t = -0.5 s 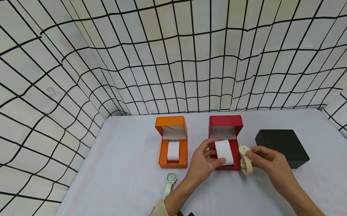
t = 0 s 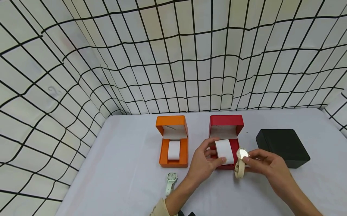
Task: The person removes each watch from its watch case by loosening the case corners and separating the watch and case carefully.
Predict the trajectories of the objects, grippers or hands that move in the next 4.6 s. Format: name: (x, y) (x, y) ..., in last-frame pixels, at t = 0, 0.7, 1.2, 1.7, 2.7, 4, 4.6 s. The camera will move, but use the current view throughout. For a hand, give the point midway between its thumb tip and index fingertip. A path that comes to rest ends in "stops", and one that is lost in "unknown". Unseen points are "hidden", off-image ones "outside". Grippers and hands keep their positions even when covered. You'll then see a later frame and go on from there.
beige round-faced watch: (241, 163) (234, 176) (232, 184) (230, 190) stops
white watch cushion: (224, 152) (223, 151) (224, 152) (225, 152) (225, 153) (227, 152) (231, 153)
right hand: (236, 157) (229, 167) (227, 175) (225, 181) (222, 184) (228, 168) (231, 154)

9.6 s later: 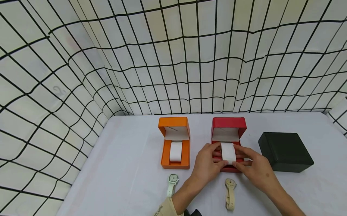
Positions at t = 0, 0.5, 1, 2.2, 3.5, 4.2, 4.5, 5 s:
left hand: (217, 153) (217, 154) (216, 153) (218, 154) (242, 157) (253, 161) (256, 164) (259, 166)
right hand: (226, 155) (225, 156) (224, 157) (234, 159) (273, 146) (288, 148) stops

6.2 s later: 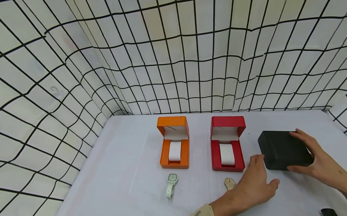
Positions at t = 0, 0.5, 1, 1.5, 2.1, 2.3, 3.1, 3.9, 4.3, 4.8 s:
left hand: (265, 168) (267, 167) (269, 163) (266, 159) (264, 154) (263, 154) (263, 155) stops
right hand: (280, 150) (281, 149) (282, 148) (283, 148) (283, 148) (283, 147) (283, 144) (284, 134) (285, 131) (284, 130)

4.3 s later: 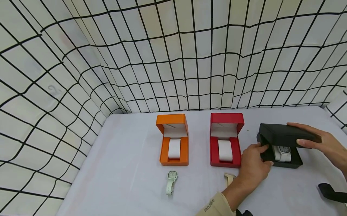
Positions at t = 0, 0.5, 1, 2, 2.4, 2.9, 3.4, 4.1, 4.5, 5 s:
black watch box: (285, 145) (284, 144) (283, 144) (282, 143) (282, 142) (281, 139) stops
right hand: (283, 128) (282, 127) (283, 127) (284, 124) (285, 121) (285, 115) (287, 110) (289, 109) (294, 116) (297, 124)

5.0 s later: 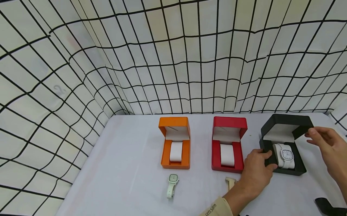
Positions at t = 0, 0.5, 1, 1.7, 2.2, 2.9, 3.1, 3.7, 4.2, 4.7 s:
right hand: (301, 130) (289, 140) (279, 144) (273, 151) (273, 151) (275, 151) (275, 152) (273, 153) (276, 151) (278, 149)

